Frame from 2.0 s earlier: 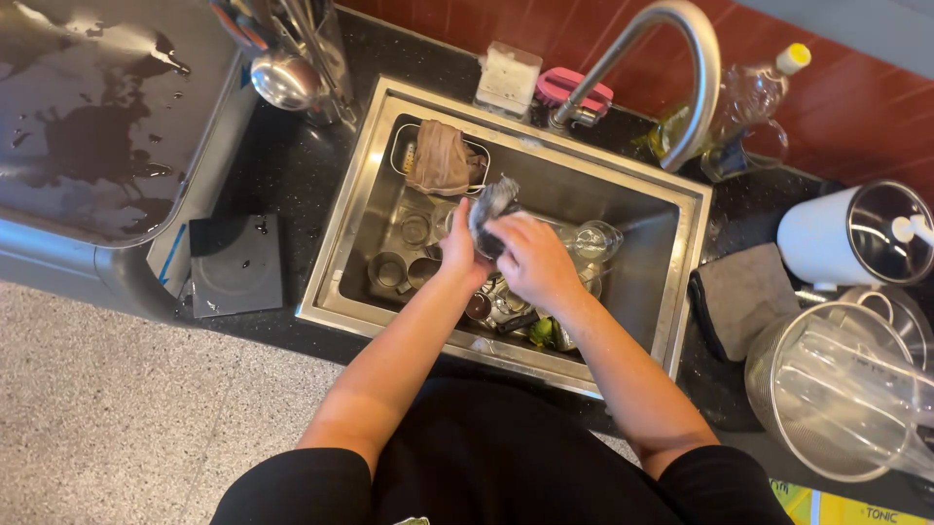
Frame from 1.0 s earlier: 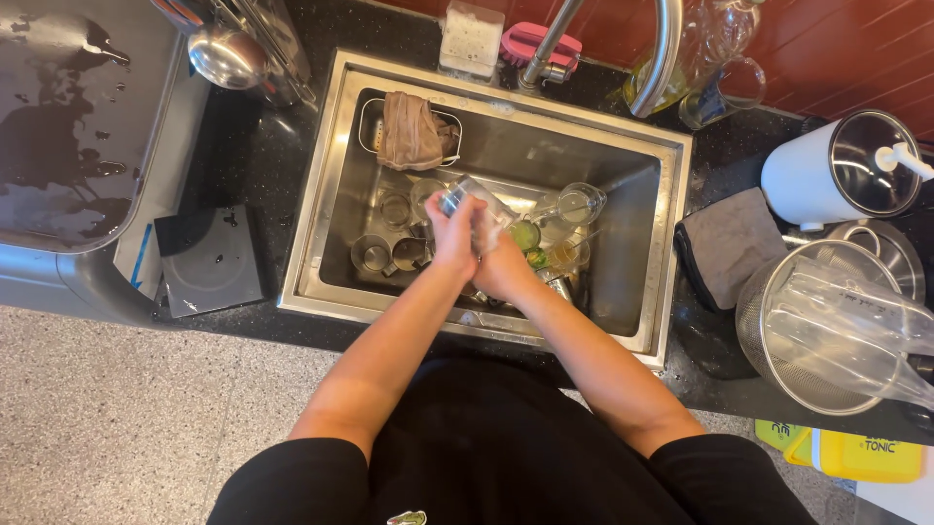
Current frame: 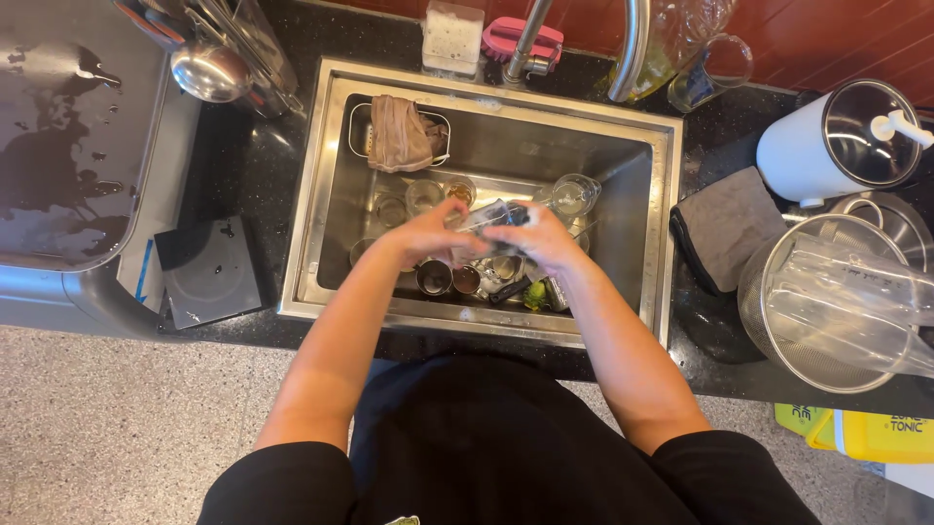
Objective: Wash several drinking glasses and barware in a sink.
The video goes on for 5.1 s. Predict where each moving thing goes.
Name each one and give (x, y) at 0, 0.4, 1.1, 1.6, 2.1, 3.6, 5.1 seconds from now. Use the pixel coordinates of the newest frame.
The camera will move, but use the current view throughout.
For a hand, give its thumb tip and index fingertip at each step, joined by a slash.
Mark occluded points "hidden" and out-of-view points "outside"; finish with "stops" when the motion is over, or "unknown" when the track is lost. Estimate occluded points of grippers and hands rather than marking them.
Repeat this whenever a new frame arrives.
clear thick-based drinking glass: (486, 223) (499, 226) (484, 217) (478, 211) (482, 212) (508, 169) (549, 175)
dark soapy scouring pad: (509, 217) (545, 195) (508, 203) (501, 225) (500, 243) (446, 14) (446, 14)
left hand: (477, 240)/(470, 219) (499, 227)/(499, 204) (462, 191)/(471, 181) (458, 177)/(466, 183) (452, 172)/(463, 171) (529, 181)/(502, 142) (550, 135)/(543, 144)
right hand: (490, 230)/(496, 208) (523, 200)/(539, 193) (509, 217)/(513, 180) (504, 234)/(507, 200) (513, 223)/(497, 213) (555, 74)/(556, 59) (579, 171)/(560, 166)

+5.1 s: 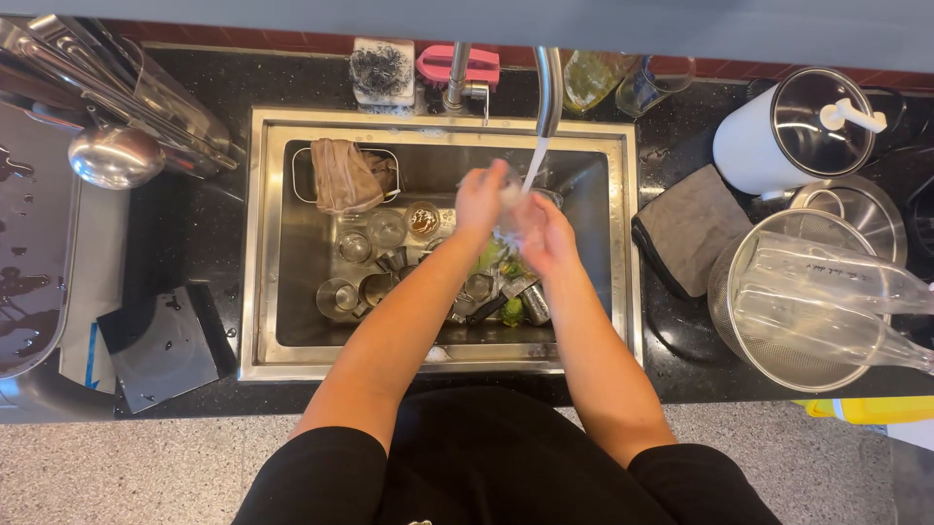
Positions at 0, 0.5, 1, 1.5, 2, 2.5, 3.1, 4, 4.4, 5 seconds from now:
clear thick-based drinking glass: (509, 204) (512, 202) (504, 207) (491, 197) (495, 206) (498, 209) (479, 194) (468, 217) (467, 222) (473, 206)
curved steel faucet spout: (549, 70) (549, 70) (549, 70) (549, 70) (549, 70) (549, 70) (501, 45) (508, 37) stops
left hand: (503, 167)/(499, 174) (495, 174)/(493, 183) (476, 181)/(491, 189) (480, 195)/(472, 184) (466, 189)/(495, 205) (475, 193)/(494, 203) (446, 180)/(474, 187) (482, 218)/(452, 190) (442, 190)/(467, 208) (438, 188)/(458, 172)
right hand: (538, 196)/(520, 193) (497, 230)/(491, 205) (495, 231)/(495, 210) (492, 216)/(494, 208) (492, 233)/(491, 218) (508, 219)/(507, 209) (492, 135)/(490, 132) (489, 209)/(472, 213) (470, 261)/(457, 233) (470, 233)/(465, 225)

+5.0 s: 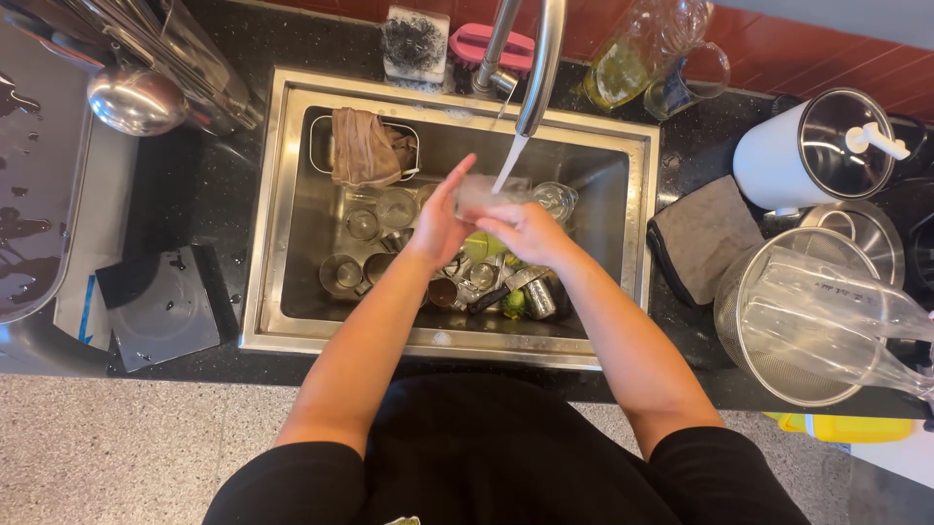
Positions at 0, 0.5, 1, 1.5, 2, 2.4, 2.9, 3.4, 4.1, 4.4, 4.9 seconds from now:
clear thick-based drinking glass: (489, 198) (510, 207) (484, 197) (491, 199) (483, 198) (483, 202) (478, 202) (480, 204) (490, 194) (514, 243) (279, 234)
left hand: (456, 176)/(476, 162) (496, 189)/(511, 182) (454, 175)/(469, 177) (467, 189)/(486, 190) (464, 192)/(475, 189) (465, 183)/(471, 180) (454, 180)/(480, 193) (453, 184)/(488, 207) (513, 214)/(479, 166) (515, 263)/(508, 209) (321, 247)/(257, 199)
right hand: (484, 226)/(479, 217) (548, 195)/(539, 219) (477, 234)/(472, 207) (478, 224)/(478, 208) (477, 226)/(480, 208) (473, 235)/(466, 213) (473, 239)/(467, 220) (476, 237)/(469, 227) (522, 175)/(501, 176) (524, 224)/(518, 231) (496, 265)/(491, 272)

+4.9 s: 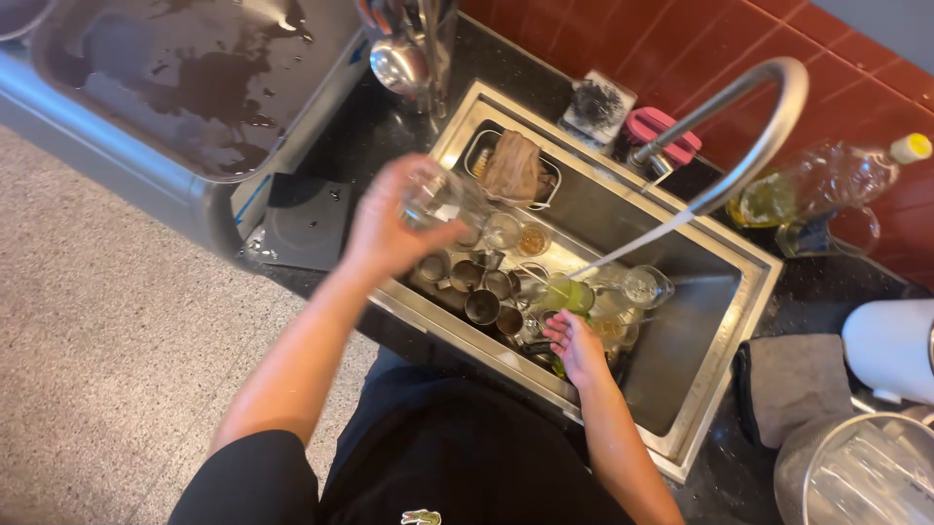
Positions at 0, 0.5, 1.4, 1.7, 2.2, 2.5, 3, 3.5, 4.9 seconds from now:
clear thick-based drinking glass: (442, 203) outside outside stops
clear drinking glass: (501, 230) (501, 230) (501, 230) (501, 230) (517, 244) (532, 247) (592, 256) (612, 260) (492, 291)
left hand: (465, 228)/(438, 167) outside outside outside (421, 300)/(427, 297) (488, 303)/(484, 301) (587, 248)/(573, 245) (632, 271)/(630, 238) (497, 261)/(501, 266)
right hand: (568, 312)/(559, 316) (570, 318)/(564, 322) (564, 319)/(565, 322) (532, 293)/(541, 283) (516, 266)/(516, 266) (521, 264)/(523, 264) (600, 269)/(595, 270) (623, 266)/(605, 258) (585, 113)/(604, 96)

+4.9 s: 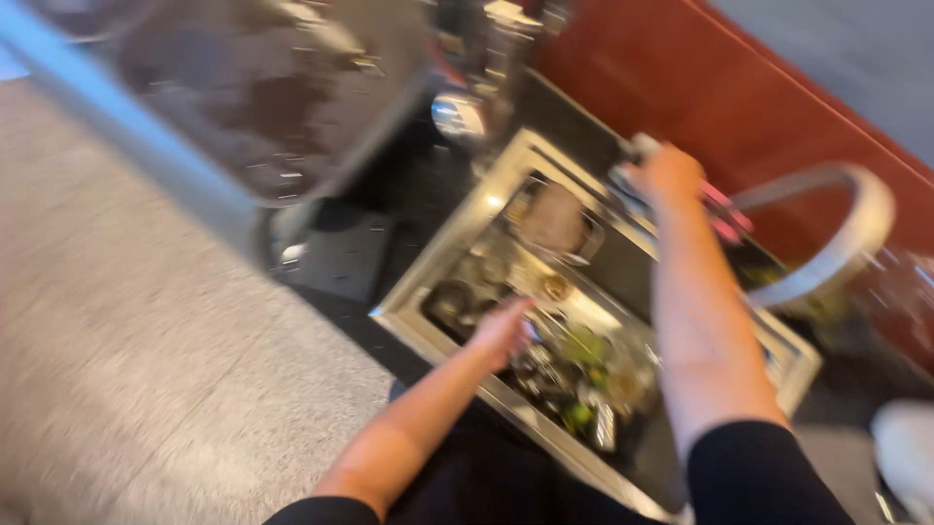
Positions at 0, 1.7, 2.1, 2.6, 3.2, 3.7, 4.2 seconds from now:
clear drinking glass: (522, 330) (586, 304) (588, 315) (589, 318) (574, 309) (591, 330) (600, 327)
dark soapy scouring pad: (642, 163) hidden hidden hidden hidden (604, 342) (586, 343)
left hand: (530, 300)/(530, 303) (565, 274)/(539, 298) (577, 288)/(550, 305) (593, 297)/(559, 306) (583, 286)/(547, 290) (595, 324)/(587, 290) (596, 311)/(584, 326)

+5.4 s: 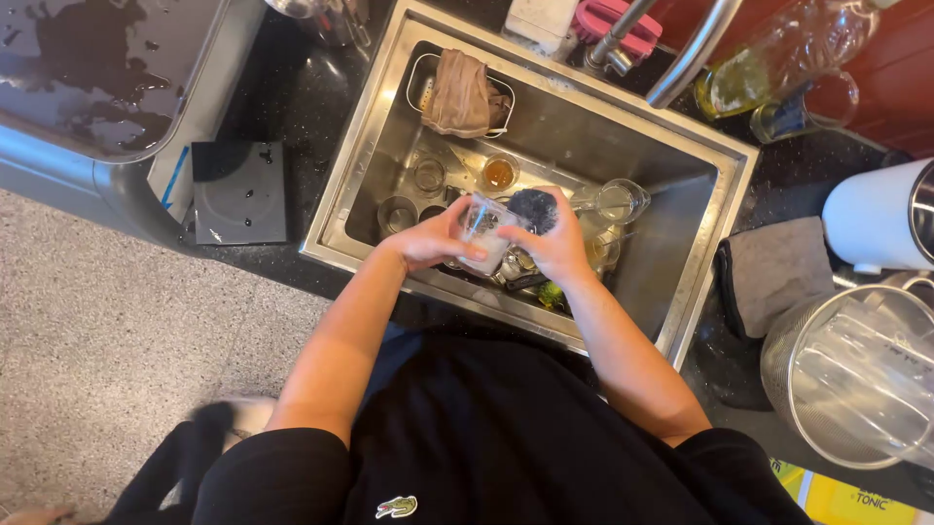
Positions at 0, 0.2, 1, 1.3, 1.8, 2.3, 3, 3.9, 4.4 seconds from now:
clear drinking glass: (486, 233) (498, 213) (500, 213) (502, 201) (506, 204) (507, 204) (517, 223) (471, 206) (502, 210)
dark soapy scouring pad: (531, 211) (538, 197) (535, 194) (511, 228) (533, 215) (532, 216) (535, 196) (545, 70) (557, 5)
left hand: (479, 254)/(489, 199) (502, 243)/(495, 175) (477, 178)/(497, 171) (464, 159)/(476, 158) (496, 170)/(498, 156) (490, 165)/(495, 158) (538, 207)/(514, 177) (458, 181)/(471, 178) (501, 180)/(500, 181)
right hand: (498, 235)/(524, 200) (510, 210)/(535, 187) (523, 199)/(534, 167) (504, 233)/(519, 195) (525, 221)/(536, 186) (534, 213)/(532, 188) (563, 194)/(528, 187) (553, 37)/(555, 33) (637, 50)/(659, 27)

